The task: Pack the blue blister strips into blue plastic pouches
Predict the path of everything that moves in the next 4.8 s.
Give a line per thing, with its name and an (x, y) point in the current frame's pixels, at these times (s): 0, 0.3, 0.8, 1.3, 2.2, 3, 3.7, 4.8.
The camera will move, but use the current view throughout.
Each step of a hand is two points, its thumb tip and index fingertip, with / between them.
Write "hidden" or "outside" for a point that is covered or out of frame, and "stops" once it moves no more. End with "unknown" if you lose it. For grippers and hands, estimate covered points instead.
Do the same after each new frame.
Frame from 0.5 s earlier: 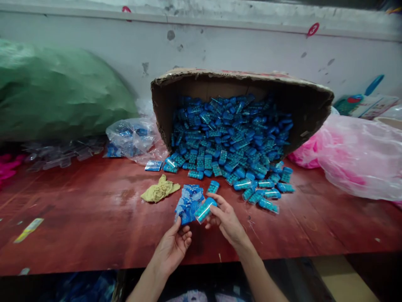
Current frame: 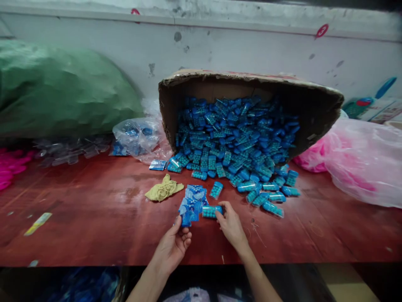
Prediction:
blue blister strip: (212, 211) (214, 210) (214, 210) (214, 210) (205, 220) (192, 219) (191, 231) (99, 201)
blue plastic pouch: (187, 218) (187, 217) (186, 220) (188, 221) (184, 223) (185, 216) (188, 226) (98, 200)
left hand: (182, 219)/(183, 223) (183, 218)/(186, 222) (187, 218)/(191, 227) (185, 220)/(186, 226) (184, 219)/(185, 225) (189, 219)/(191, 218) (189, 226)/(193, 221) (172, 214)/(173, 212)
right hand: (219, 211)/(217, 205) (205, 213)/(204, 204) (197, 221)/(195, 207) (200, 218)/(196, 205) (201, 225)/(201, 215) (193, 228)/(194, 218) (187, 258)/(187, 213) (194, 213)/(193, 209)

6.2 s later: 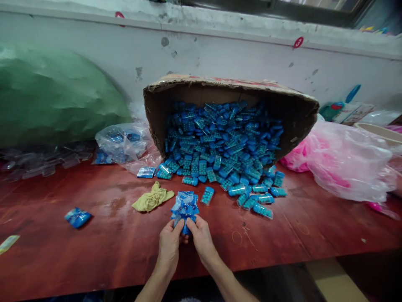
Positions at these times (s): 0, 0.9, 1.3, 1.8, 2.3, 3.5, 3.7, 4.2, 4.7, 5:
blue blister strip: (207, 195) (207, 195) (207, 195) (207, 195) (207, 195) (207, 195) (207, 195) (207, 195) (203, 200) (201, 212)
blue plastic pouch: (184, 223) (185, 215) (184, 219) (179, 222) (181, 224) (181, 226) (182, 225) (182, 222) (178, 222) (176, 220)
crumpled yellow cloth: (153, 198) (158, 194) (156, 190) (156, 200) stops
left hand: (187, 218)/(185, 221) (160, 199)/(155, 193) (154, 189)/(153, 192) (182, 220)/(180, 229) (185, 219)/(183, 226) (184, 219)/(185, 224) (186, 220)/(185, 221) (184, 219)/(185, 224) (177, 221)/(176, 227) (174, 218)/(174, 224)
right hand: (187, 217)/(187, 225) (182, 221)/(186, 219) (187, 216)/(188, 223) (183, 219)/(188, 225) (185, 219)/(189, 228) (186, 221)/(188, 228) (185, 223)/(187, 227) (189, 218)/(191, 229) (208, 206)/(206, 198) (201, 221)/(202, 211)

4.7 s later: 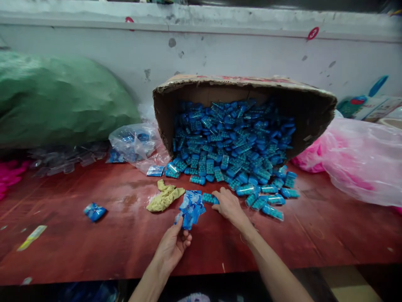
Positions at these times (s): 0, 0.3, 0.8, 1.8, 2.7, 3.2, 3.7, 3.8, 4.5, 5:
blue blister strip: (210, 199) (208, 211) (200, 222) (194, 224) (194, 225) (194, 226) (195, 230) (194, 232) (173, 227) (121, 222)
blue plastic pouch: (186, 220) (184, 217) (181, 218) (187, 216) (188, 220) (189, 222) (190, 225) (191, 227) (170, 225) (120, 221)
crumpled yellow cloth: (165, 198) (165, 198) (165, 198) (165, 198) (165, 198) (165, 198) (165, 198) (165, 198) (165, 198) (163, 190)
left hand: (185, 219)/(184, 224) (181, 216)/(182, 221) (182, 214)/(182, 220) (192, 219)/(194, 217) (195, 224)/(198, 219) (195, 224)/(202, 224) (192, 225)/(197, 221) (192, 228)/(198, 223) (171, 222)/(174, 218) (167, 197)/(164, 188)
right hand: (215, 205)/(212, 197) (209, 220)/(209, 210) (203, 232)/(202, 220) (196, 233)/(194, 220) (200, 230)/(196, 220) (199, 231)/(198, 225) (196, 242)/(197, 219) (196, 249)/(195, 215) (191, 233)/(188, 222) (168, 191)/(166, 191)

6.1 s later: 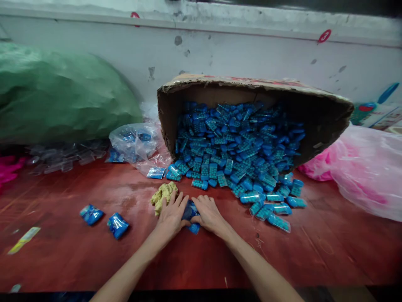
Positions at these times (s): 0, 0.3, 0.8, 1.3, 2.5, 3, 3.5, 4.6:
stack of blue plastic pouches: (192, 214) (193, 220) (200, 216) (186, 202) (197, 201) (192, 200) (192, 198) (195, 214)
left hand: (187, 220)/(188, 198) (188, 221)/(189, 212) (193, 214)/(192, 214) (188, 196)/(188, 203) unknown
right hand: (191, 219)/(191, 199) (195, 219)/(193, 204) (202, 211)/(200, 211) (191, 203)/(186, 205) (199, 188)/(195, 193) (203, 191)/(200, 194) (199, 192)/(197, 193) (206, 222)/(202, 217)

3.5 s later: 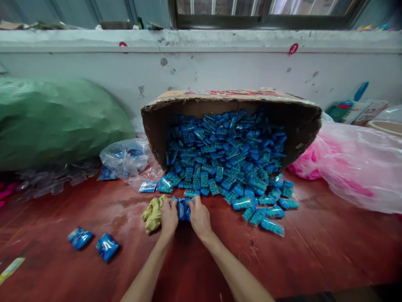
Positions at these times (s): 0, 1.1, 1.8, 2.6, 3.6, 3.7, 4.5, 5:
stack of blue plastic pouches: (183, 210) (188, 226) (189, 224) (189, 221) stops
right hand: (190, 202)/(189, 203) (198, 233)/(195, 229) (157, 211)/(153, 210) (203, 227)/(200, 231) (238, 193)/(239, 185) (232, 192)/(233, 185) (186, 241)/(189, 251) (182, 248)/(186, 255)

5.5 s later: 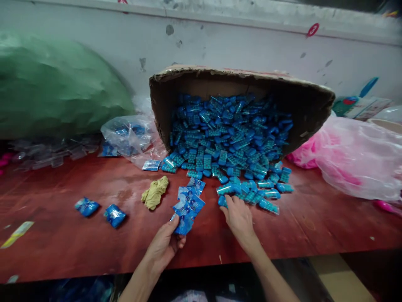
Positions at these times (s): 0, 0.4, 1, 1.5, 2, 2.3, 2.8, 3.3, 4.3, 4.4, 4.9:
blue blister strip: (224, 202) (221, 205) (203, 218) (203, 217) (201, 219) (199, 219) (194, 219) (193, 222) (193, 223) (193, 222) (194, 225)
blue plastic pouch: (183, 222) (183, 224) (184, 222) (182, 219) (182, 217) (181, 216) (180, 215) (179, 208) (179, 213) (182, 214) (183, 214)
left hand: (180, 215)/(181, 225) (180, 216)/(180, 226) (179, 213)/(182, 226) (177, 210)/(180, 223) (179, 207)/(181, 219) (179, 206)/(181, 218) (183, 210)/(182, 211) (186, 208)/(187, 209) (190, 214)/(192, 215) (192, 215)/(193, 217) (187, 218)/(195, 215)
right hand: (221, 206)/(221, 199) (218, 201)/(217, 191) (204, 221)/(211, 205) (203, 221)/(208, 211) (200, 229)/(205, 217) (199, 230)/(203, 218) (196, 226)/(198, 216) (192, 228)/(194, 225) (193, 222)/(195, 221) (193, 222)/(195, 222) (194, 245)/(195, 208)

